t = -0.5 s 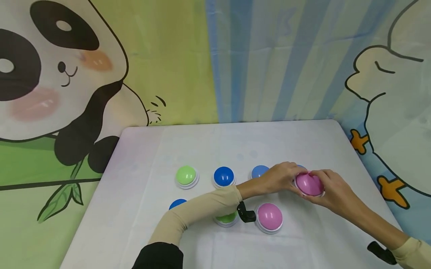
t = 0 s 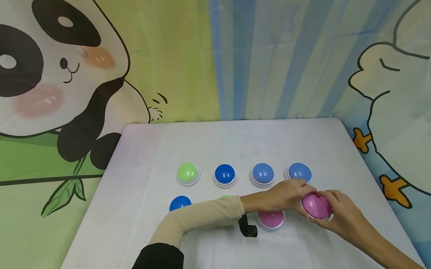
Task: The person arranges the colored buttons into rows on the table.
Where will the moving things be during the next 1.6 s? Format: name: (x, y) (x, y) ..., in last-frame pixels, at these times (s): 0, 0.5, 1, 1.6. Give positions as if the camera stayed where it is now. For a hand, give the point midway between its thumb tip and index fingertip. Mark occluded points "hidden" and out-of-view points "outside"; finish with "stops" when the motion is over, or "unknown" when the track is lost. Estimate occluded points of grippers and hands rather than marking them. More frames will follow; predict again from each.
pink button with white base: (316, 206) (317, 223) (315, 226) (313, 224)
left hand: (314, 209) (315, 226) (311, 228) (308, 225)
right hand: (313, 210) (313, 228) (311, 230) (308, 227)

